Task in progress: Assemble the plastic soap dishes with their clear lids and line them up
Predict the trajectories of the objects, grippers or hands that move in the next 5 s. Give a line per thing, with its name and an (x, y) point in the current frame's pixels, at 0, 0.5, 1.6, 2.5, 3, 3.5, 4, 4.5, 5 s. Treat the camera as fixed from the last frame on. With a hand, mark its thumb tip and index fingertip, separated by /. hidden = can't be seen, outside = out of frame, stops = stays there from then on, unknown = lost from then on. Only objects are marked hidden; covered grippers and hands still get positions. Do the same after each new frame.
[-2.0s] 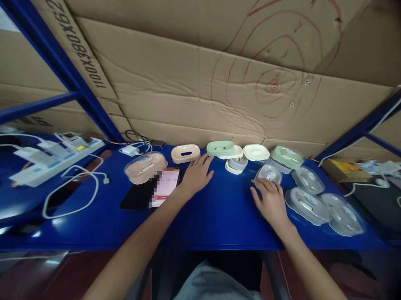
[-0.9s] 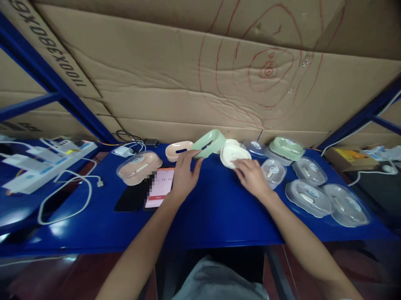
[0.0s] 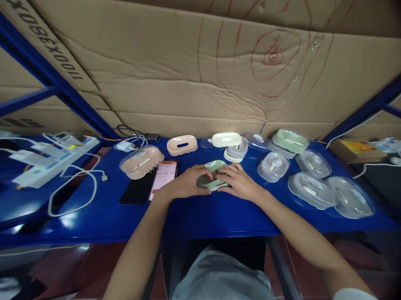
green soap dish insert: (212, 174) (214, 165) (218, 171) (211, 180) (210, 179) (238, 156) (262, 144) (254, 144) (249, 148)
clear soap dish lid: (258, 141) (258, 141) (242, 148) (212, 174) (212, 174) (239, 151) (263, 142) (255, 141) (250, 144)
clear soap dish lid: hidden hidden hidden (246, 159) (246, 159) (244, 163) (241, 168) (208, 169) (210, 168)
left hand: (211, 189)/(212, 181) (213, 180)/(216, 172) (217, 185)/(216, 156) (214, 196)/(217, 161) (212, 192)/(217, 162) (206, 152)/(212, 153) (232, 161)/(232, 162) (205, 161)/(207, 157) (217, 174)/(212, 160)
right hand: (217, 189)/(213, 178) (224, 176)/(212, 170) (242, 155)/(242, 134) (217, 195)/(210, 172) (215, 192)/(211, 172) (236, 167)/(240, 145) (254, 145)/(264, 138) (245, 150)/(254, 140) (230, 160)/(230, 147)

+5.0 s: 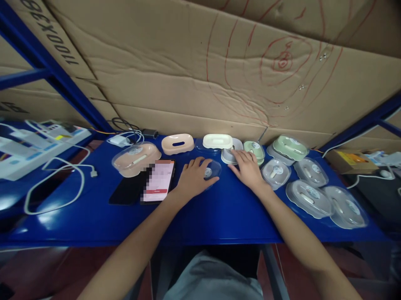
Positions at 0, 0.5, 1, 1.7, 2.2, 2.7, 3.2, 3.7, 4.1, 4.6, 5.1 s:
grey soap dish insert: (232, 152) (235, 155) (238, 158) (226, 166) (220, 174) (220, 173) (219, 175) (215, 178) (218, 176) (217, 174) (218, 172)
cream soap dish base: (227, 160) (227, 160) (224, 176) (221, 184) hidden hidden hidden hidden hidden hidden hidden
clear soap dish lid: (210, 171) (202, 165) (192, 163) (192, 163) (192, 163) (192, 163) (191, 160) (200, 157) (218, 170) stops
left hand: (216, 177)/(212, 163) (204, 174)/(204, 159) (225, 192)/(217, 188) (216, 193)/(220, 179) (214, 190)/(222, 171) (217, 188)/(219, 168) (209, 173)/(213, 162) (207, 166)/(206, 152) (216, 184)/(224, 168) (218, 186)/(218, 163) (220, 182)/(218, 163)
right hand: (230, 164)/(232, 151) (237, 162)/(236, 155) (243, 163)/(241, 158) (230, 181)/(229, 169) (227, 189)/(220, 178) (227, 184)/(217, 176) (225, 188)/(217, 179) (225, 188)/(220, 164) (226, 184)/(220, 165) (224, 183)/(219, 166) (225, 182)/(222, 162)

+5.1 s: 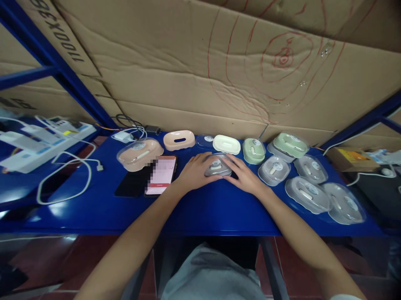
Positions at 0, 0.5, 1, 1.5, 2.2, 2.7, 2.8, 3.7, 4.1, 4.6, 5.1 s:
grey soap dish insert: (218, 167) (217, 167) (218, 168) (260, 145) stops
clear soap dish lid: (217, 163) (217, 163) (218, 164) (260, 142) stops
pink soap dish insert: (179, 140) (179, 140) (179, 140) (179, 140) (178, 140) (195, 143) (208, 144) (221, 160) (214, 163) (202, 153) (206, 155)
cream soap dish base: (226, 144) (226, 144) (226, 144) (226, 144) (228, 145) (220, 164) (221, 165) (224, 170) hidden hidden hidden
clear soap dish lid: (207, 141) (207, 141) (207, 141) (207, 141) (207, 141) (207, 141) (207, 141) (207, 141) (207, 141) (227, 149) (226, 149)
left hand: (220, 177)/(219, 159) (220, 176)/(219, 158) (219, 180)/(221, 155) (214, 173)/(217, 159) (200, 153)/(204, 142) (199, 151)/(203, 145) (209, 154)/(212, 147) (222, 174)/(229, 167) (212, 173)/(213, 168) (201, 159)/(200, 147) (207, 161)/(198, 138)
right hand: (225, 177)/(222, 157) (224, 178)/(221, 158) (224, 179)/(219, 161) (259, 151)/(269, 139) (225, 169)/(223, 153) (224, 174)/(216, 171) (223, 175)/(214, 169) (231, 172)/(226, 165) (230, 162)/(224, 150) (227, 164)/(228, 158) (231, 162)/(229, 150)

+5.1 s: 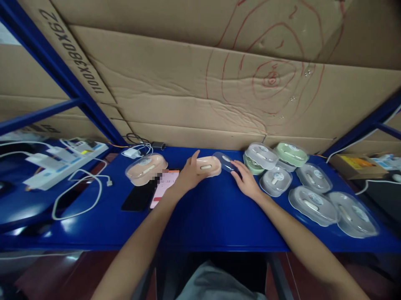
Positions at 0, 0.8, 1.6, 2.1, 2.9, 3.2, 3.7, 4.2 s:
grey soap dish insert: (261, 156) (261, 156) (261, 156) (261, 156) (261, 156) (261, 156) (260, 155) (217, 163)
clear soap dish lid: (262, 152) (262, 152) (262, 152) (262, 152) (262, 152) (262, 152) (260, 152) (218, 160)
pink soap dish insert: (207, 167) (218, 174) (217, 171) (218, 174) (223, 176) (229, 164) (217, 156) (217, 156)
clear soap dish lid: (226, 162) (218, 170) (217, 168) (219, 170) (223, 156) (223, 156) hidden hidden
pink soap dish insert: (146, 170) (146, 170) (138, 173) (162, 169) (198, 164) (202, 163) (198, 161) (193, 164)
clear soap dish lid: (144, 165) (144, 165) (135, 169) (149, 164) (182, 154) stops
left hand: (209, 173)/(200, 152) (215, 183)/(215, 161) (178, 156)/(171, 145) unknown
right hand: (232, 173)/(229, 161) (226, 183)/(219, 171) (227, 181)/(220, 169) (225, 183)/(223, 172) (224, 184)/(220, 177) (231, 177)/(224, 172) (258, 158)/(267, 146) (231, 169)/(228, 158)

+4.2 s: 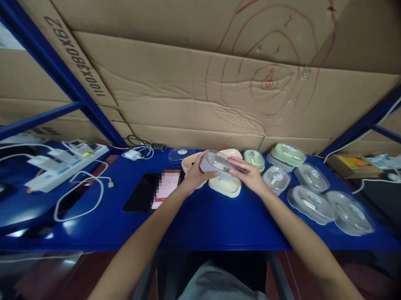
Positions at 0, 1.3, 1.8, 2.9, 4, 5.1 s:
green soap dish insert: (254, 160) (257, 160) (231, 155) (227, 156) (254, 156) (254, 156)
cream soap dish base: hidden hidden (226, 164) (195, 165) (190, 172) (190, 172)
clear soap dish lid: (254, 157) (257, 156) (234, 150) hidden hidden hidden
grey soap dish insert: (217, 164) (246, 169) stops
grey soap dish insert: (276, 180) (276, 180) (276, 180) (276, 180) (258, 188) (215, 169)
clear soap dish lid: (277, 177) (277, 177) (277, 177) (277, 177) (265, 185) hidden
cream soap dish base: hidden hidden hidden hidden (252, 192) (204, 166)
left hand: (220, 174)/(210, 150) (208, 163)/(203, 152) (220, 167)/(221, 158) (199, 158)/(199, 150) (235, 180)/(241, 188) (208, 158)/(220, 158)
right hand: (230, 170)/(228, 159) (248, 160)/(258, 152) (235, 162)/(242, 147) (232, 165)/(234, 159) (262, 198)/(269, 182) (218, 188)/(215, 172)

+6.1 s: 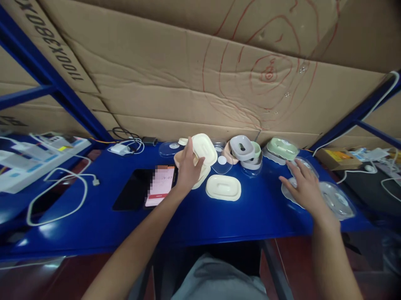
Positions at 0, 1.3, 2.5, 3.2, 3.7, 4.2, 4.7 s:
grey soap dish insert: (296, 192) (207, 151) hidden (209, 135) stops
clear soap dish lid: (296, 187) (220, 142) hidden hidden hidden hidden hidden
cream soap dish base: hidden hidden (186, 138) (230, 135) (236, 139) stops
green soap dish with clear lid: (283, 149) (283, 149) (283, 149) (283, 149) (280, 147) (278, 148) (216, 145)
right hand: (282, 177)/(285, 162) (219, 150)/(218, 136) (198, 145)/(190, 136) (228, 142)/(227, 134) (270, 144)/(278, 133) (270, 152)/(277, 139) (217, 159)/(213, 128)

